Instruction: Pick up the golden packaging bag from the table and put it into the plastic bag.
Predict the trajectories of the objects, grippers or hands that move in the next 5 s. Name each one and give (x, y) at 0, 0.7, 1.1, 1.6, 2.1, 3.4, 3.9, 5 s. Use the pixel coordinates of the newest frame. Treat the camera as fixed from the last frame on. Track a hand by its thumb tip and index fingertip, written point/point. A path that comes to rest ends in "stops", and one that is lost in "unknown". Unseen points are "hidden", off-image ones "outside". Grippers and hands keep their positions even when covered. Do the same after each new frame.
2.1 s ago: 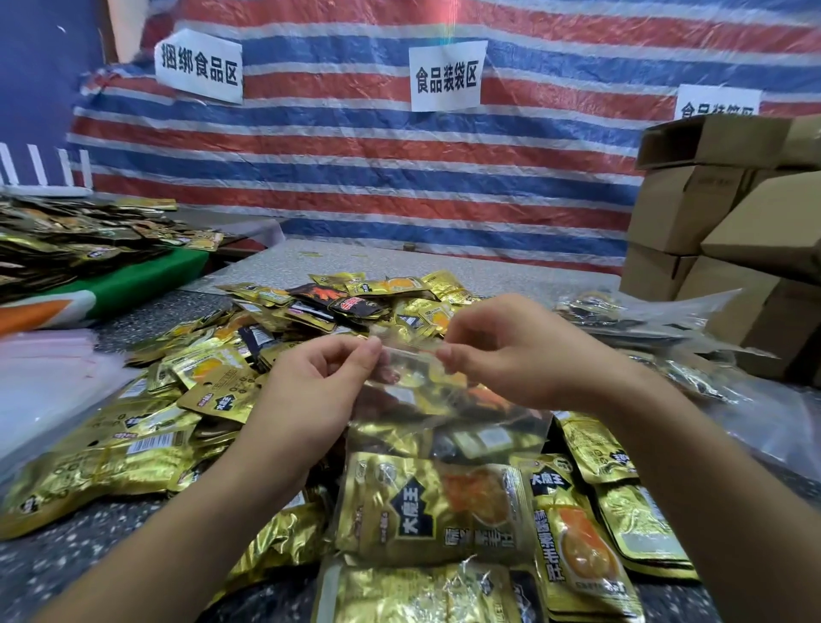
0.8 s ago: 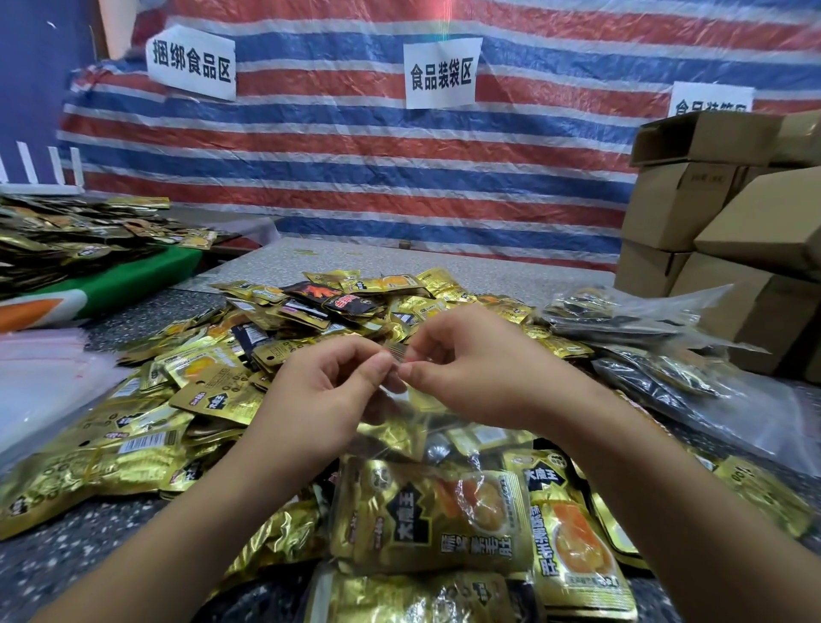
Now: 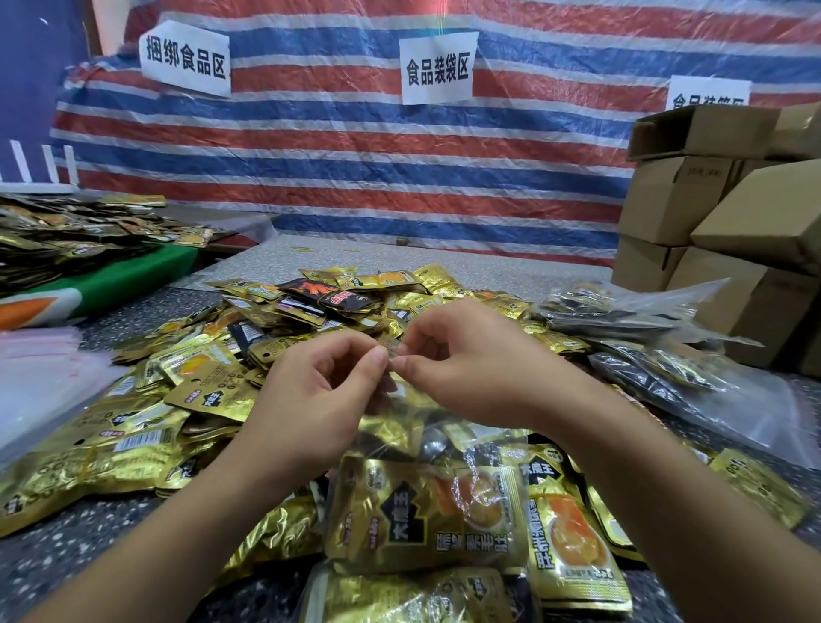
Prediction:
clear zip bag filled with golden packets: (426, 501) (423, 502) (423, 502) (423, 503) (423, 501) (416, 488) (408, 484) (416, 486)
left hand: (381, 351)/(398, 372) (377, 347)/(389, 368) (375, 343)/(386, 369) (376, 349)/(388, 369) (372, 343)/(387, 361) (348, 319)/(367, 336) (339, 314)/(356, 325) (350, 325)/(373, 351)
right hand: (386, 354)/(406, 376) (378, 351)/(398, 369) (378, 354)/(398, 374) (378, 355)/(401, 377) (377, 352)/(397, 372) (408, 339)/(432, 356) (476, 355)/(497, 370) (506, 376)/(508, 382)

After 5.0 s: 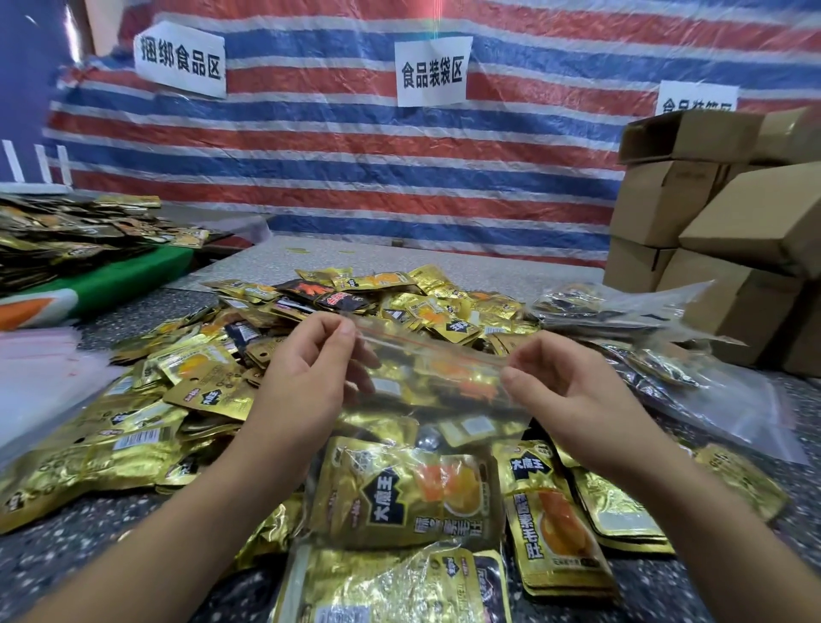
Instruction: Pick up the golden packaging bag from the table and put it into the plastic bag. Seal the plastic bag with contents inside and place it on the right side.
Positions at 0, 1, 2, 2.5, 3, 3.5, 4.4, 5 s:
clear zip bag filled with golden packets: (410, 478) (415, 474) (645, 256) (628, 307) (627, 299) stops
left hand: (346, 323)/(369, 348) (367, 332)/(383, 342) (321, 311)/(347, 321) (345, 322)/(365, 329) (350, 326)/(374, 334) (355, 337)/(378, 346) (287, 235)/(277, 338) (47, 381)/(26, 389)
right hand: (497, 372)/(499, 378) (457, 450)/(434, 429) (633, 268)/(622, 264) (610, 301)/(601, 309) (602, 293)/(579, 293) (592, 305)/(586, 315) (495, 354)/(498, 426) (429, 398)/(446, 481)

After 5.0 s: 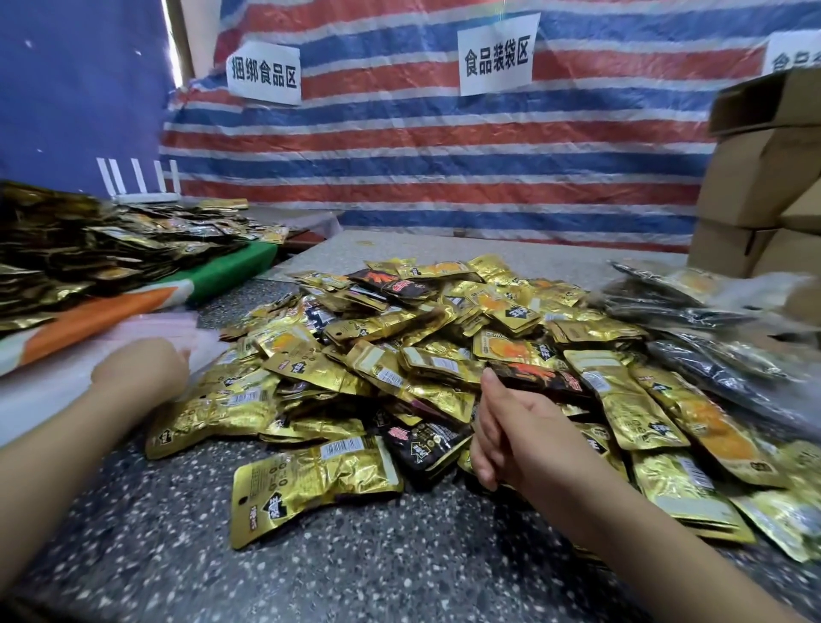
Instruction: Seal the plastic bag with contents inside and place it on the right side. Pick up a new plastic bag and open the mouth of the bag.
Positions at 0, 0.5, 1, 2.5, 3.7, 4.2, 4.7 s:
clear zip bag with red seal line: (83, 379) (85, 380) (137, 378) (522, 351) (512, 357) (524, 361) (519, 373)
left hand: (178, 352)/(163, 357) (167, 364)/(156, 372) (280, 291)/(289, 287) (470, 341)/(478, 314) (514, 415)/(462, 411) (489, 405)/(464, 420) (457, 351)/(475, 333)
right hand: (482, 371)/(496, 444) (476, 371)/(487, 442) (479, 365)/(486, 432) (560, 330)/(535, 326) (480, 389)/(478, 406) (473, 392)/(481, 402) (586, 347)/(606, 377)

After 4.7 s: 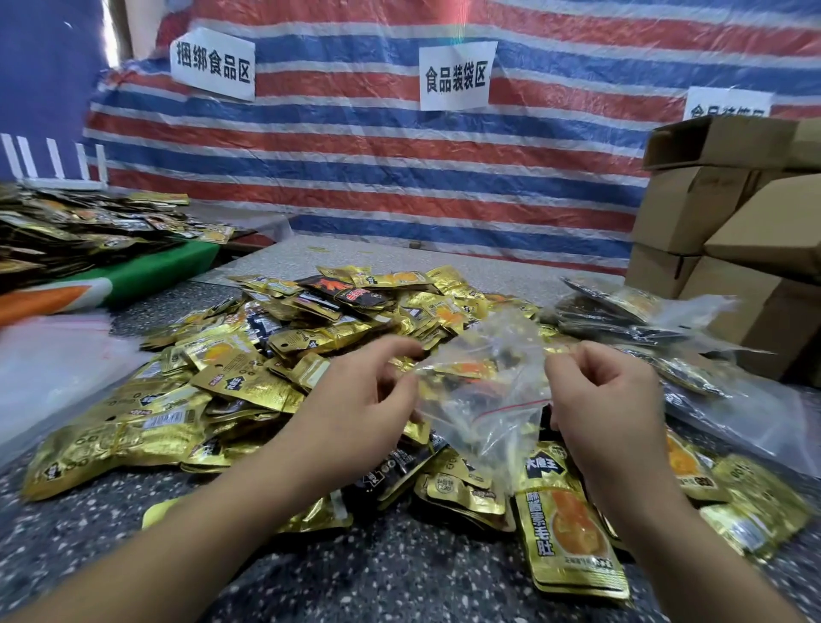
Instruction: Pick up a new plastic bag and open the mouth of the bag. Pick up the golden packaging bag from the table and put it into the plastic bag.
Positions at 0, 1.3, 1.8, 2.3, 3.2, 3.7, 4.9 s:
clear zip bag with red seal line: (488, 392) (461, 453) (440, 452) (443, 462) (454, 467) (435, 456) (432, 431)
golden snack packet with orange picture: hidden hidden hidden (439, 317) (469, 294) (469, 372) (425, 458)
left hand: (419, 366)/(439, 347) (382, 322)/(345, 384) (376, 331)/(348, 384) (390, 341)/(342, 386) (392, 346)/(351, 387) (373, 315)/(362, 368) (379, 318)/(409, 347)
right hand: (553, 364)/(571, 396) (501, 396)/(484, 404) unknown

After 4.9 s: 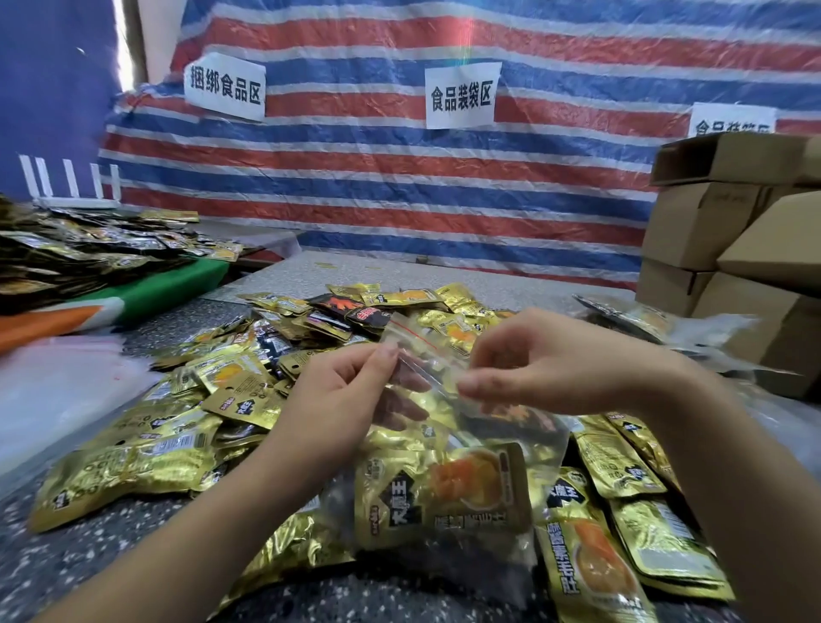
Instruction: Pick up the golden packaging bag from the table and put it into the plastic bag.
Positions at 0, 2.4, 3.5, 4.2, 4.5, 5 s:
clear zip bag with red seal line: (449, 462) (424, 466) stops
golden snack packet with orange picture: (443, 492) (410, 555) (406, 548) stops
banded golden snack packet with barcode: hidden hidden (516, 235) (484, 328) (470, 353) (468, 378)
left hand: (393, 344)/(423, 373) (392, 339)/(416, 357) (385, 335)/(404, 344) (373, 320)/(401, 345) (376, 322)/(417, 353) (374, 318)/(416, 350)
right hand: (451, 382)/(480, 404) (415, 398)/(420, 387) (514, 260)/(493, 238) (493, 325)/(461, 295) (472, 350)/(448, 315) (454, 342)/(441, 340)

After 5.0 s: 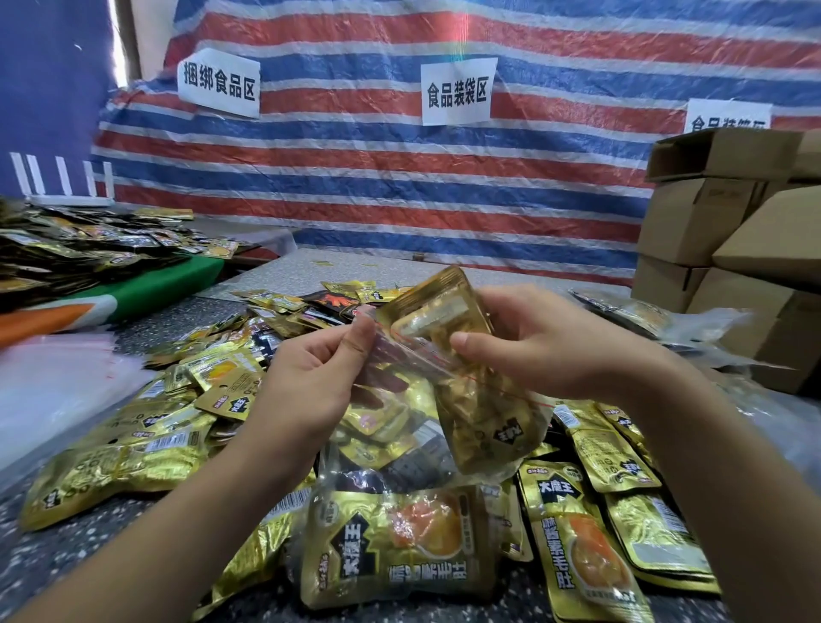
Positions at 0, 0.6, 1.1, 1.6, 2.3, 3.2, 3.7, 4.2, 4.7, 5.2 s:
clear zip bag with red seal line: (413, 462) (411, 470) (407, 463) (413, 467) (415, 474) (411, 488) (413, 491) (413, 487) stops
golden snack packet with orange picture: (398, 546) (398, 551) (394, 550) (413, 553) (408, 563) stops
banded golden snack packet with barcode: (462, 372) (443, 417) (417, 449) (423, 457) (420, 464) (423, 475) stops
left hand: (367, 313)/(409, 345) (376, 326)/(409, 348) (349, 305)/(391, 324) (372, 331)/(409, 345) (372, 329)/(395, 352) (382, 336)/(394, 356) (383, 339)/(394, 363) (383, 336)/(397, 366) (383, 335)/(400, 365) (381, 331)/(394, 369)
right hand: (448, 337)/(435, 335) (419, 379)/(443, 388) (422, 354)/(437, 369) (427, 320)/(432, 317) (410, 333)/(422, 358) (384, 347)/(395, 366) (385, 347)/(397, 363) (388, 351)/(404, 372) (387, 353)/(407, 370) (389, 349)/(412, 371)

